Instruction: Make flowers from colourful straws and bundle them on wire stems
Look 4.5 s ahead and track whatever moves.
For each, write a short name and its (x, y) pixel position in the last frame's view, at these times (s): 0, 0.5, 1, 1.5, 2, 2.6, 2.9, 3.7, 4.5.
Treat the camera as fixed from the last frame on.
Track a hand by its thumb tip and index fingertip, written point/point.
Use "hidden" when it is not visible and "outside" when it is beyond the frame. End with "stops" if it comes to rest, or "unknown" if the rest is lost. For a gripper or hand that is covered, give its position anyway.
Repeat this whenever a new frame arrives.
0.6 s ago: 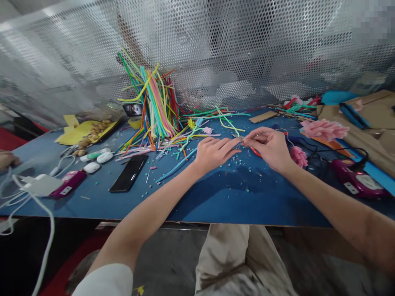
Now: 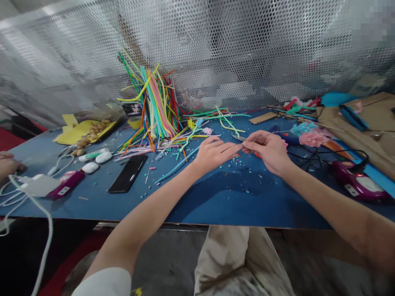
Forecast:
pink and blue flower bunch on wire stem: (301, 136) (300, 125) (307, 153) (302, 117) (263, 99) (266, 94) (288, 104) (303, 130) (300, 130)
left hand: (237, 156)/(242, 148) (235, 149)/(238, 146) (236, 149)/(239, 147) (241, 148)/(243, 152) (244, 154)/(241, 148) (242, 148)/(241, 148) (241, 151)/(238, 148) (239, 152)/(240, 148) (238, 149)/(238, 150)
right hand: (243, 144)/(248, 141) (241, 145)/(245, 142) (242, 150)/(242, 150) (244, 147)/(243, 149) (244, 143)/(245, 146) (246, 140)/(246, 145) (244, 141)/(245, 139) (244, 140)/(252, 136) (243, 142)/(249, 133)

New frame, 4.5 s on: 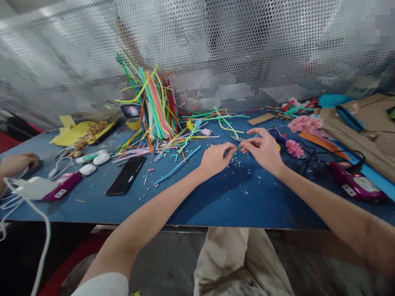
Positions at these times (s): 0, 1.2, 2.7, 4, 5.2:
left hand: (236, 151)/(237, 151) (236, 153)/(231, 160) (241, 150)/(237, 152) (240, 152)/(239, 155) (236, 153)/(236, 150)
right hand: (242, 143)/(248, 134) (239, 150)/(249, 145) (241, 145)/(253, 143) stops

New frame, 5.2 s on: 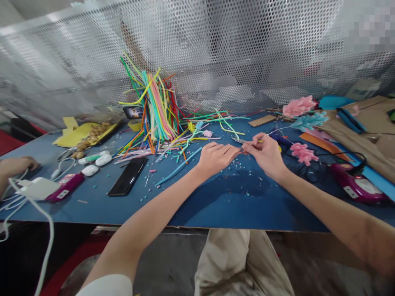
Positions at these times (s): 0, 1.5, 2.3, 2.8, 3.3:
pink and blue flower bunch on wire stem: (299, 126) (308, 133) (306, 136) (307, 136) (301, 132)

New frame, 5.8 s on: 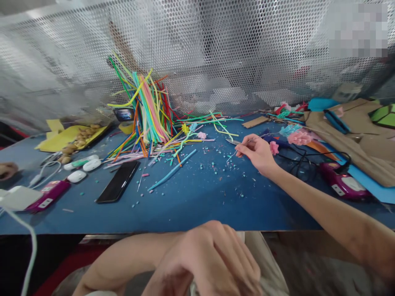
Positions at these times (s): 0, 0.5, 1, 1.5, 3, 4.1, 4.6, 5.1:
pink and blue flower bunch on wire stem: (289, 136) (288, 132) (280, 131) (238, 138) (224, 139) (227, 141) (212, 136) (196, 134)
right hand: (236, 147)/(244, 145) (235, 148)/(238, 148) (233, 157)/(234, 155) (228, 177)/(221, 176) (239, 150)/(237, 148) (238, 151)/(239, 145) (243, 144)/(247, 125) (231, 168)/(233, 168)

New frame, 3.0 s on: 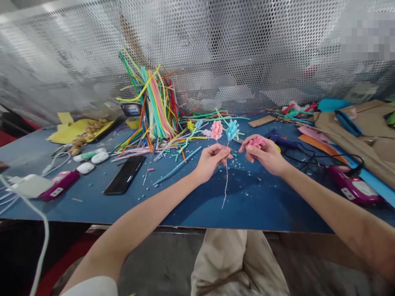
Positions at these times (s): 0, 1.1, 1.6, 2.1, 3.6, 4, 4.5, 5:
pink and blue flower bunch on wire stem: (231, 136) (234, 139) (218, 133) (202, 130) (201, 123) (186, 153) (184, 156) (185, 151)
left hand: (231, 150)/(230, 152) (231, 150)/(230, 154) (225, 143)/(223, 147) (214, 137)/(212, 142) (233, 159)/(238, 150) (230, 160)/(230, 159) stops
right hand: (247, 148)/(244, 146) (245, 149)/(246, 143) (250, 142)/(255, 123) (237, 166)/(238, 166) (242, 152)/(240, 157) (238, 159)/(237, 163) (240, 162)/(237, 164) (239, 163)/(237, 166)

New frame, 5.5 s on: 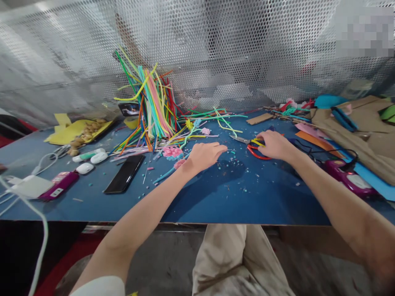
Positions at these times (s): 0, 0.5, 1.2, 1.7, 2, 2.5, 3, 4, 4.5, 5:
pink and blue flower bunch on wire stem: (178, 156) (172, 165) (173, 162) (174, 163) (173, 163) (174, 163) (176, 161) (208, 132) (244, 128) (269, 127)
scissors with red and yellow handles: (251, 144) (250, 137) (234, 149) (235, 150) (235, 151) (236, 150) (246, 139) (245, 145) stops
left hand: (223, 151)/(228, 151) (219, 142)/(222, 139) (216, 137)/(219, 131) (216, 139)/(221, 133) (217, 139)/(221, 135) (219, 141)/(223, 136) (227, 148)/(226, 147) (235, 179)/(232, 178) (237, 179)/(234, 176) (231, 151)/(232, 145)
right hand: (258, 146)/(255, 140) (252, 146)/(259, 148) (228, 159)/(235, 162) (228, 158)/(237, 163) (227, 161)/(236, 164) (231, 160)/(240, 170) (243, 147)/(250, 146) (233, 153)/(229, 156) (235, 148)/(237, 151) (247, 135)/(252, 139)

